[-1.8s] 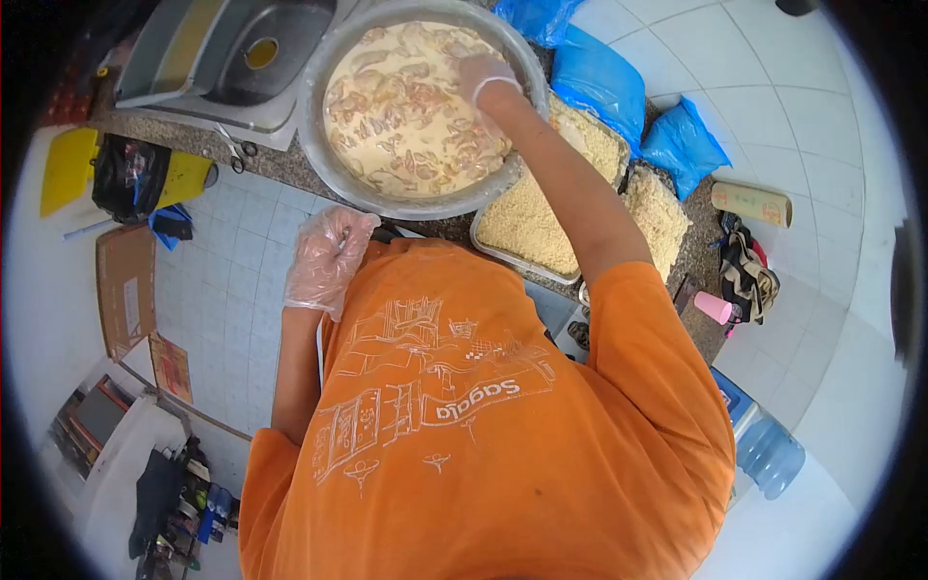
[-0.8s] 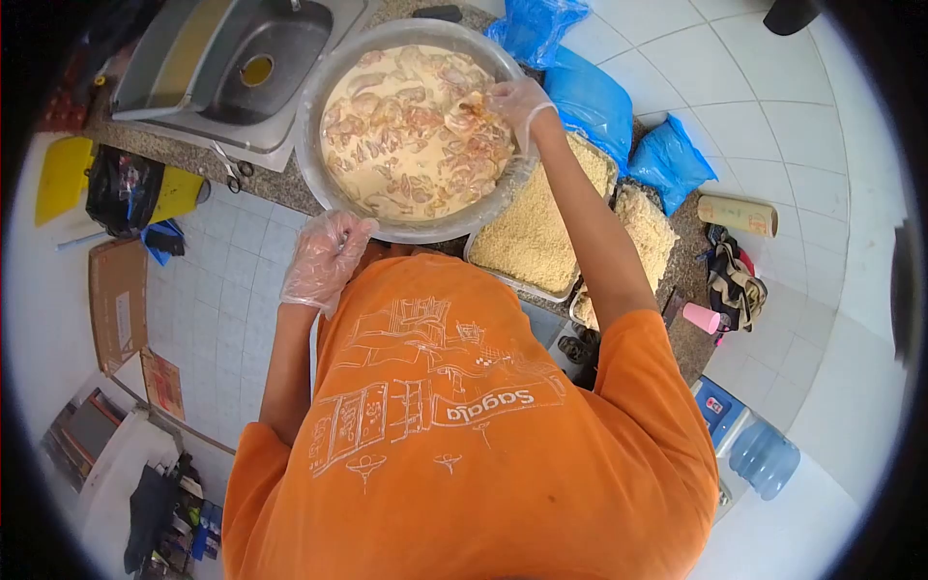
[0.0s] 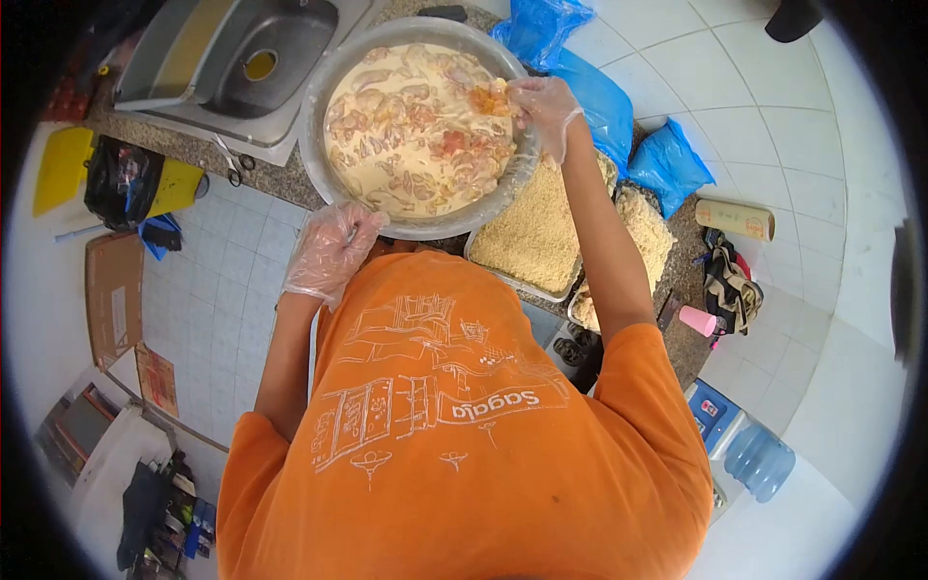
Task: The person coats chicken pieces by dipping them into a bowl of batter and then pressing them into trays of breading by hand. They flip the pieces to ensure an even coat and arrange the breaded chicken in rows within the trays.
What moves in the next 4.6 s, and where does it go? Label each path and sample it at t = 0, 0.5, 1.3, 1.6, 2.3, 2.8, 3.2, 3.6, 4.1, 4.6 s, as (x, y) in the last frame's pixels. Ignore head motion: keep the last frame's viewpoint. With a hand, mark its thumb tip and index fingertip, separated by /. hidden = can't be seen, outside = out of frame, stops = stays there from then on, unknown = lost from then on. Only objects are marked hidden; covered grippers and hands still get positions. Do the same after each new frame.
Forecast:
battered chicken piece: (490, 99) (498, 96) (536, 124) (612, 170) (591, 165) stops
left hand: (378, 220)/(363, 231) (386, 227)/(368, 237) (388, 227)/(371, 239) (401, 222)/(385, 233) (358, 234)/(348, 241) (367, 235)/(352, 245) (367, 236)/(354, 245) (368, 233)/(354, 244) (395, 199)/(384, 204) (417, 160)/(425, 165)
right hand: (506, 95)/(505, 94) (498, 101)/(504, 98) (570, 137)/(561, 120) (624, 166)/(618, 163) (451, 151)/(457, 145) (441, 165)/(448, 161) (444, 157)/(447, 152) (442, 156)/(448, 148) (447, 156)/(451, 158) (457, 154)/(450, 145)

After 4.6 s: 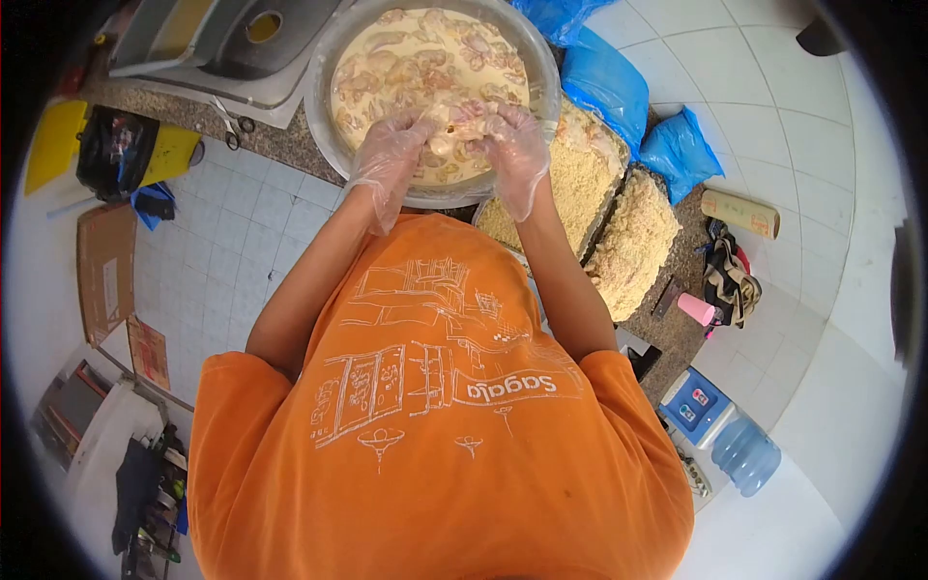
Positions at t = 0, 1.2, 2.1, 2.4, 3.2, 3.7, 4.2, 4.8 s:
battered chicken piece: (457, 126) (454, 114) (454, 104) (457, 116) (604, 155) (572, 133) stops
battered chicken piece: hidden hidden hidden hidden hidden hidden (479, 126) (601, 188)
left hand: (433, 124)/(442, 130) (453, 131)/(424, 137) (374, 145)/(360, 112) (374, 147)/(357, 115) (414, 161)/(396, 145) (391, 161)/(368, 128) (360, 147)/(341, 118) (408, 151)/(384, 120)
right hand: (477, 120)/(468, 111) (482, 116)/(465, 103) (467, 106)/(477, 88) (462, 116)/(464, 107) (611, 162)/(623, 162) (464, 147)/(460, 144) (481, 137)/(479, 126) (599, 177)/(608, 167)

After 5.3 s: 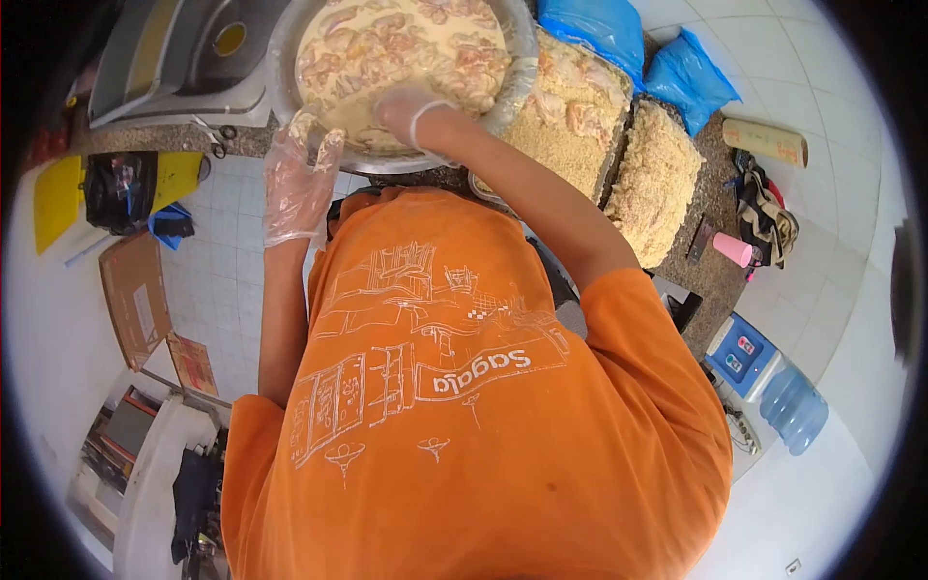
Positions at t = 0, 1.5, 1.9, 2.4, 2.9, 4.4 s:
battered chicken piece: hidden hidden hidden (481, 65) (647, 129) (583, 151)
left hand: (335, 135)/(314, 112) (365, 121)/(340, 101) (324, 125)/(301, 100) (317, 127)/(299, 100) (380, 116)/(358, 92) (352, 116)/(329, 91)
right hand: (398, 119)/(394, 117) (576, 139)/(582, 127) (457, 64)/(457, 63) (484, 58)/(498, 54) (641, 137)/(635, 131) (470, 79)/(463, 65)

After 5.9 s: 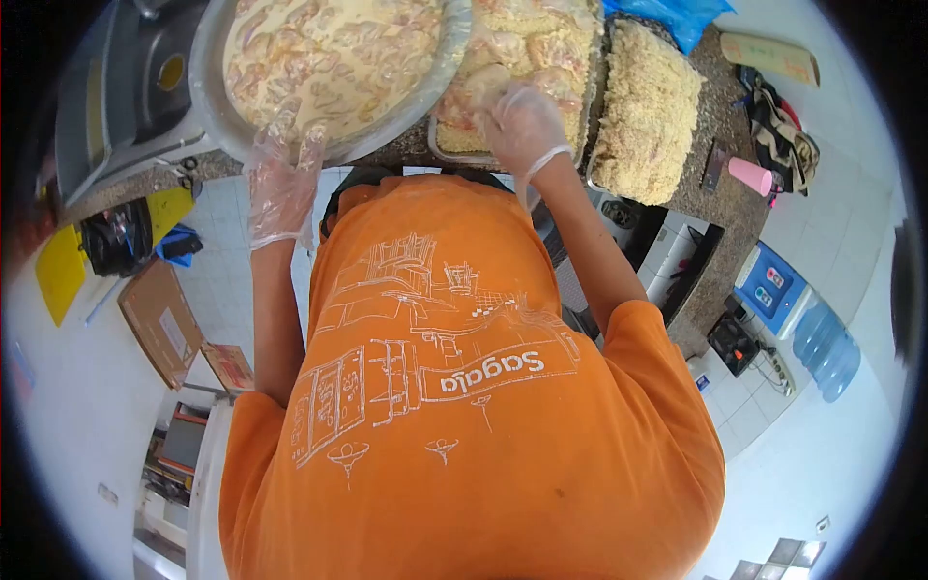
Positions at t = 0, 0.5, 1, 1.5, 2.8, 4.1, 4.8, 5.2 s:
battered chicken piece: hidden hidden hidden hidden (599, 136) (562, 102) (548, 86) (548, 86)
left hand: (316, 138)/(288, 116) (241, 166)/(219, 145) (248, 143)/(227, 119) (285, 137)/(258, 109) (366, 123)/(343, 93) (468, 186)/(449, 150) (482, 161)/(468, 134) (478, 164)/(464, 134)
right hand: (495, 116)/(492, 110) (371, 34)/(374, 27) (416, 39)/(412, 41) (342, 79)/(368, 68) (635, 139)/(621, 136) (576, 103)/(576, 84) (544, 132)/(546, 132) (514, 122)/(518, 114)

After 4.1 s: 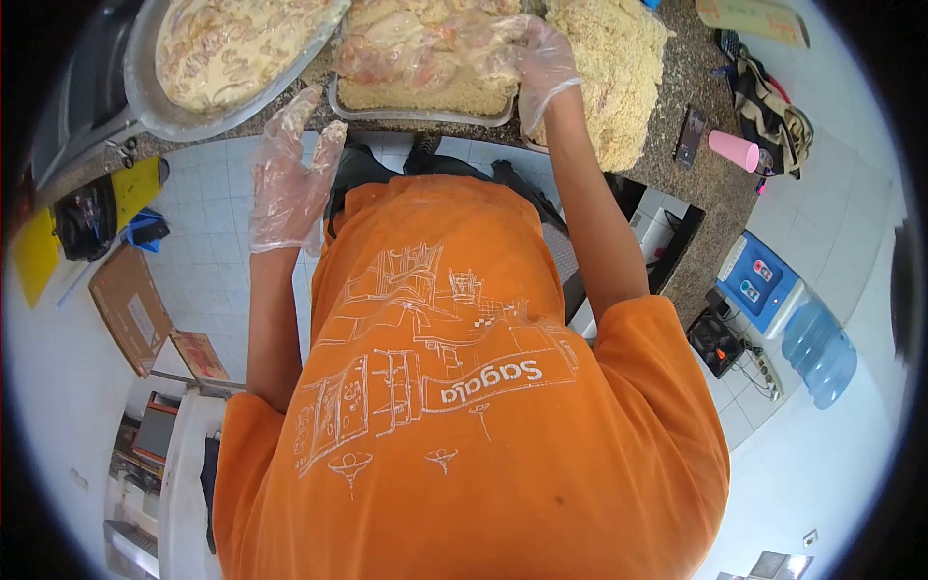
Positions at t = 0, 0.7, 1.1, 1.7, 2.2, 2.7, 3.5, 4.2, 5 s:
battered chicken piece: (486, 46) (467, 30) (467, 30) (467, 30) (467, 30) (467, 30) (467, 30) (467, 30) hidden
crumb-coated chicken piece: hidden hidden hidden (518, 54) (501, 43) (552, 51) hidden hidden hidden
left hand: (336, 130)/(316, 93) (375, 110)/(365, 84) (365, 111)/(356, 83) (439, 129)/(444, 110) (513, 100)/(506, 94) (503, 100)/(499, 100) (400, 109)/(429, 80) (389, 94)/(388, 92) (405, 115)/(403, 104)
right hand: (501, 46)/(500, 25) (466, 82)/(470, 83) (431, 74)/(438, 66) (523, 61)/(525, 49) (520, 27)/(502, 22) (564, 37)/(541, 25) outside (404, 83)/(427, 71) (470, 66)/(479, 48)

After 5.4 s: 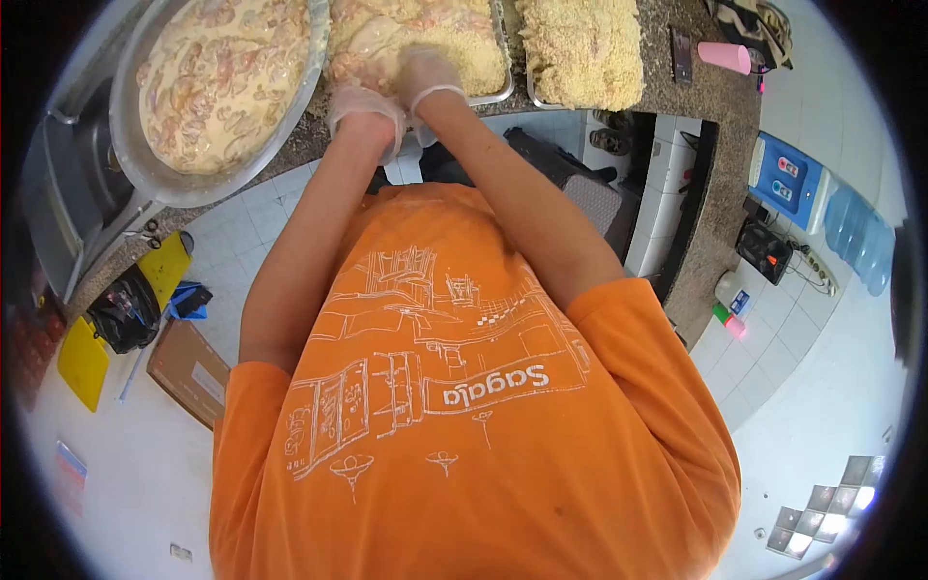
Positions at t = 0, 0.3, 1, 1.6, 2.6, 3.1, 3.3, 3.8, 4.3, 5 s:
left hand: (391, 109)/(385, 94) (372, 151)/(382, 121) (378, 132)/(374, 114) (374, 133)/(368, 122) (396, 118)/(363, 121) (393, 127)/(369, 125) (393, 122)/(381, 120) (379, 136)/(378, 130) (377, 133)/(379, 128) (381, 115)/(419, 85)
right hand: (407, 79)/(412, 65) (397, 42)/(401, 23) (395, 72)/(402, 47) (389, 65)/(398, 48) (411, 70)/(421, 58) (410, 76)/(416, 63) (414, 60)/(425, 44) (411, 70)/(420, 61) (412, 74)/(418, 66) (470, 30)/(470, 15)

